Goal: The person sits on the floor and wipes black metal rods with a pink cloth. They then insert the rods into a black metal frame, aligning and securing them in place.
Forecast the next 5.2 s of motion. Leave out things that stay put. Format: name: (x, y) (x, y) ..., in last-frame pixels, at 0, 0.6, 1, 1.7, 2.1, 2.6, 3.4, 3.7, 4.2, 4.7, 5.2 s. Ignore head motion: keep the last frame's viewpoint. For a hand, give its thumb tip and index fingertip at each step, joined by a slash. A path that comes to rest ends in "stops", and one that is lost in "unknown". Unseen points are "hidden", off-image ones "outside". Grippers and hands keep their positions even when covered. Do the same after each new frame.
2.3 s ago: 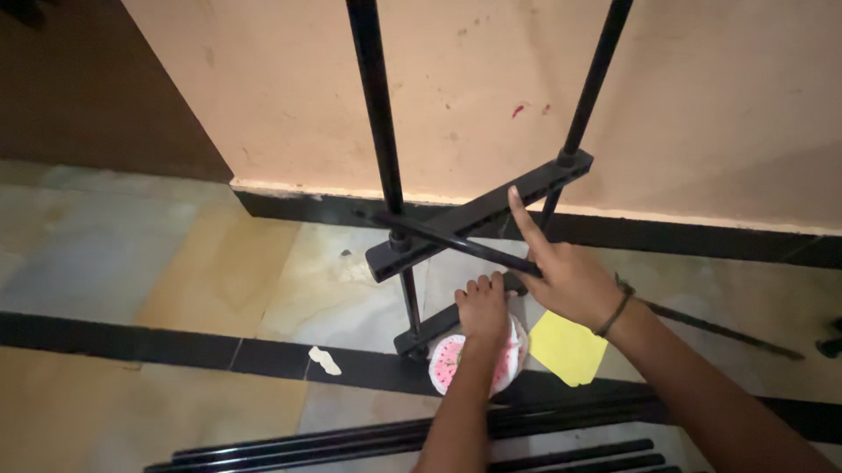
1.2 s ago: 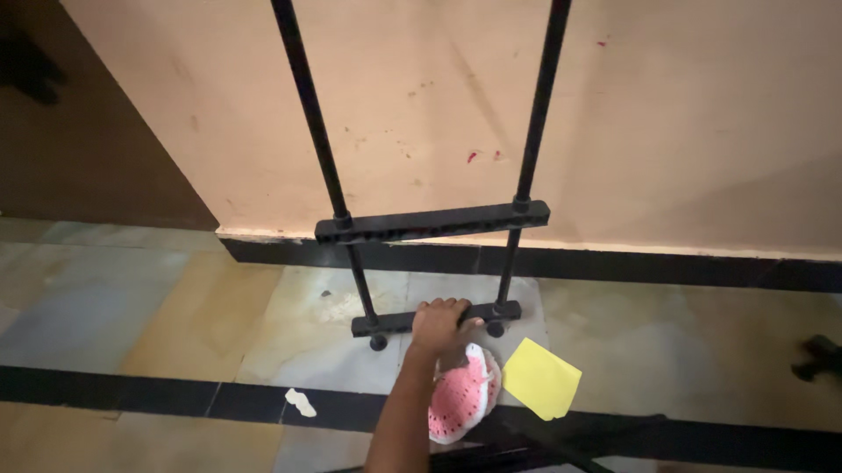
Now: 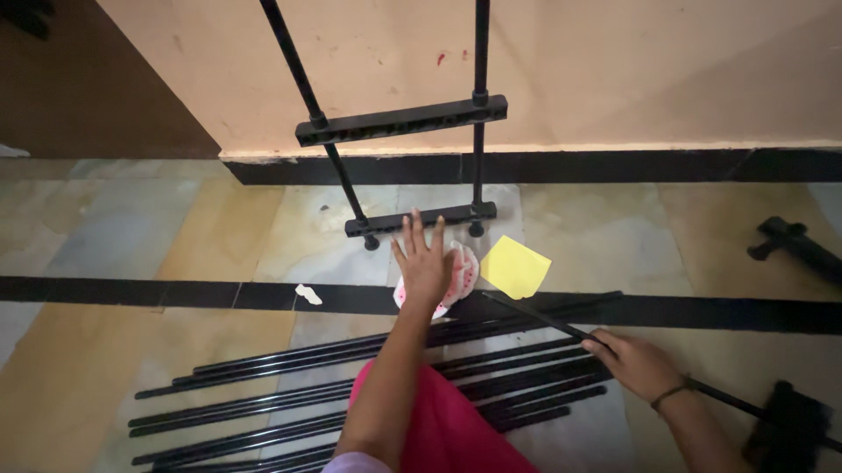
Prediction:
long black metal rod: (664, 376) (675, 380) (693, 386) (707, 394) (655, 361) (694, 372) (668, 392) (688, 356) (464, 368) (398, 371) (340, 366)
pink crocheted cloth: (438, 277) (439, 283) (464, 284) (452, 311) (340, 315) (510, 366) (563, 369) (594, 332) (756, 311) (706, 316) (715, 323)
left hand: (456, 254)/(440, 222) (472, 302)/(465, 282) (454, 276)/(444, 266) (499, 335)/(494, 319) (406, 320)/(394, 310) (584, 362)/(572, 344) (624, 418)/(602, 345) (549, 399)/(513, 343) (342, 357)/(327, 351) (445, 348)/(433, 346) (369, 354)/(374, 339)
right hand: (589, 346)/(594, 340) (595, 344)/(601, 341) (599, 344)/(605, 337) (591, 365)/(613, 357) (623, 356)/(654, 351) (593, 358)/(614, 328) (570, 370)/(553, 358) (640, 328)/(617, 317) (788, 313)/(768, 286) (753, 322)/(730, 301) (752, 316)/(718, 291)

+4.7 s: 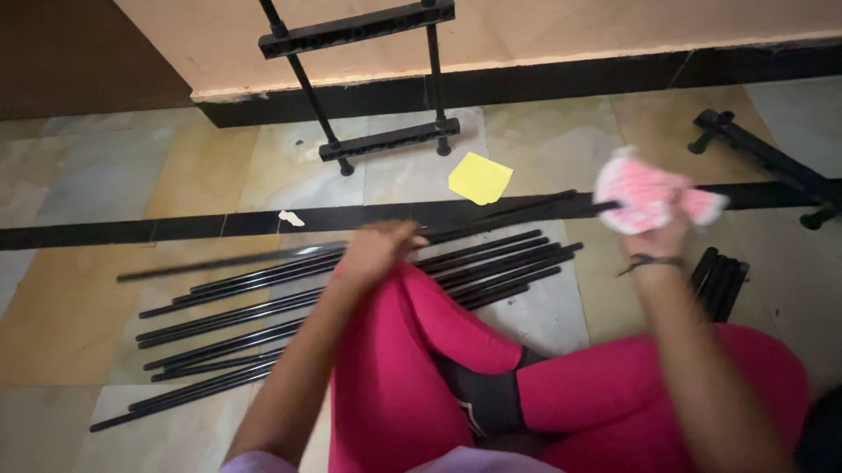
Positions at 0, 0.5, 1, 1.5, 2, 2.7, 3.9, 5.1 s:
black metal rack frame: (357, 29) (357, 29) (357, 29) (357, 29) (357, 29) (369, 20) (289, 3) (519, 160)
long black metal rod: (368, 242) (324, 264) (322, 280) (323, 280) (323, 280) (323, 280) (323, 280) hidden
pink crocheted cloth: (650, 194) (663, 208) (641, 209) (601, 234) (518, 148) (466, 26) (424, 25) (524, 322)
left hand: (414, 233)/(404, 234) (352, 259)/(356, 247) (356, 263)/(359, 259) (362, 172)/(351, 157) (327, 54)/(280, 34) outside outside (402, 102)/(381, 120)
right hand: (686, 191)/(670, 178) (694, 195)/(666, 177) (666, 195)/(645, 182) (656, 205)/(616, 201) (521, 121)/(529, 77) outside outside (561, 265)/(565, 254)

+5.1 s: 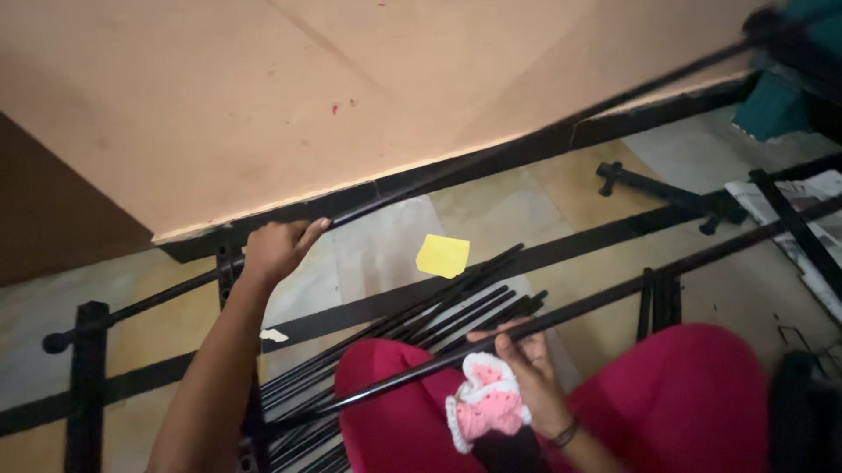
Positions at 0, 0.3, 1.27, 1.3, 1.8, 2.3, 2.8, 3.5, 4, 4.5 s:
black metal rack frame: (441, 256) (468, 285) (428, 346) (429, 345) (438, 341) (418, 316) (374, 312) (373, 322) (350, 334) (350, 334)
pink crocheted cloth: (487, 402) (484, 424) (488, 461) (486, 461) (448, 472) (604, 379) (656, 334) (633, 325) (581, 343) (572, 388)
left hand: (325, 224)/(309, 242) (347, 253)/(328, 267) (324, 311)/(308, 330) (325, 310)/(310, 328) (489, 377)/(477, 360) (430, 357)/(423, 339) (357, 365)/(352, 359) (381, 337)/(366, 341) (568, 354)/(560, 323) (556, 351)/(562, 343)
right hand: (502, 339)/(503, 326) (498, 366)/(499, 358) (477, 402)/(454, 420) (475, 402)/(453, 419) (435, 412)/(419, 424) (586, 316)/(556, 324) (656, 282)/(630, 293) (649, 281)/(630, 295) (588, 304)/(576, 296) (609, 355)/(608, 340)

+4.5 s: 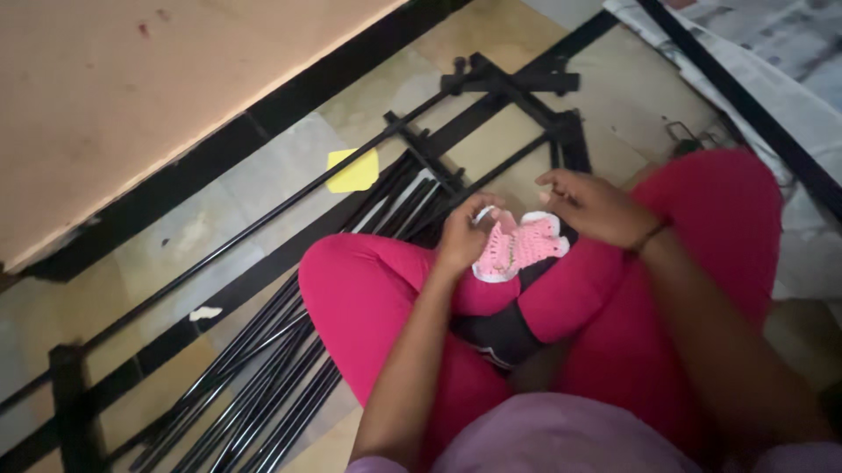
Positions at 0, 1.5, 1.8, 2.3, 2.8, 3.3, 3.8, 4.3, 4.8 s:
black metal rack frame: (276, 276) (299, 247) (300, 244) (330, 225) (335, 214) (341, 218) (347, 216) stops
left hand: (495, 216)/(499, 206) (514, 178)/(512, 169) (522, 174)/(508, 176) (523, 173)/(509, 178) (546, 124)/(533, 148) (553, 128)/(546, 153) (558, 124)/(546, 156) (559, 127)/(555, 155) (559, 121)/(543, 154)
right hand: (544, 200)/(541, 187) (557, 195)/(566, 179) (594, 150)/(569, 167) (584, 155)/(539, 151) (579, 162)/(535, 158) (583, 158)/(536, 155) (585, 156)/(547, 165) (585, 156)/(548, 166) (588, 156)/(546, 159)

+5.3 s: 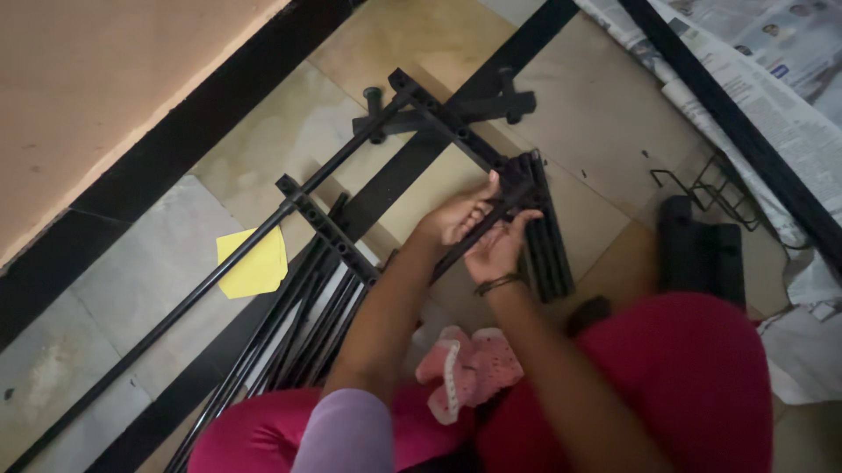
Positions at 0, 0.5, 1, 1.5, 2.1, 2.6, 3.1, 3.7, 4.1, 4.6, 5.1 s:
black metal rack frame: (253, 331) (255, 323) (257, 323) (259, 322) (264, 324) (268, 327) (270, 327) (264, 333) (237, 366) (174, 409) (181, 428)
left hand: (492, 175)/(476, 207) (492, 174)/(483, 212) (491, 175)/(492, 206) (497, 178)/(498, 207) (500, 179)/(499, 210) (501, 177)/(498, 210) (500, 175)/(495, 211) (489, 165)/(497, 207) (455, 253)/(451, 238) (421, 323)/(413, 307) (453, 330)/(448, 310)
right hand: (542, 212)/(484, 209) (536, 207)/(488, 210) (532, 206)/(486, 213) (532, 207)/(492, 223) (541, 211)/(496, 228) (542, 212)/(496, 219) (547, 212)/(495, 220) (559, 215)/(497, 228) (528, 207)/(485, 220) (521, 228)/(500, 229) (456, 265)/(446, 264)

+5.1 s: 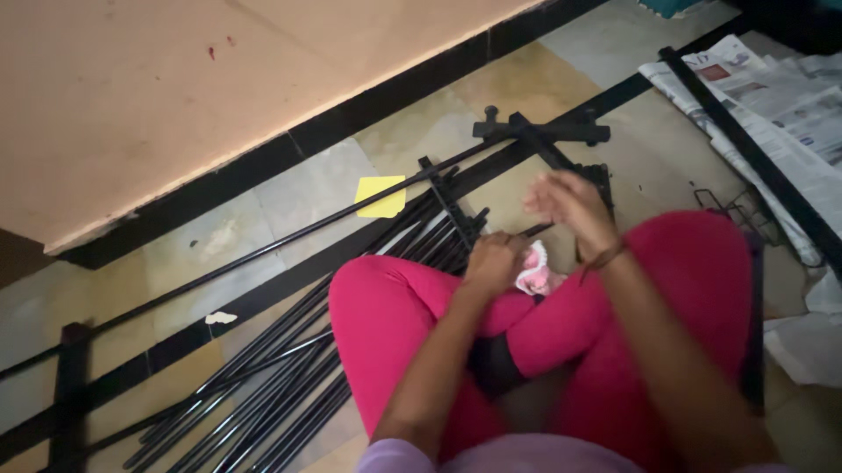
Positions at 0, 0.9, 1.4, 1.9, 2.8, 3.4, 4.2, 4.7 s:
black metal rack frame: (289, 300) (303, 296) (303, 296) (303, 296) (330, 256) (327, 252) (325, 257) (333, 266)
left hand: (524, 255)/(522, 242) (498, 232)/(496, 201) (482, 193)/(472, 162) (495, 170)/(492, 140) (514, 135)/(503, 130) (532, 125)/(512, 117) (501, 136)/(481, 133) (508, 146)/(490, 144)
right hand: (548, 182)/(538, 187) (556, 196)/(557, 194) (537, 211)/(546, 206) (535, 177)/(546, 171) (544, 157)/(568, 156) (550, 122)/(560, 126) (549, 129)/(564, 125) (555, 158)/(591, 118)

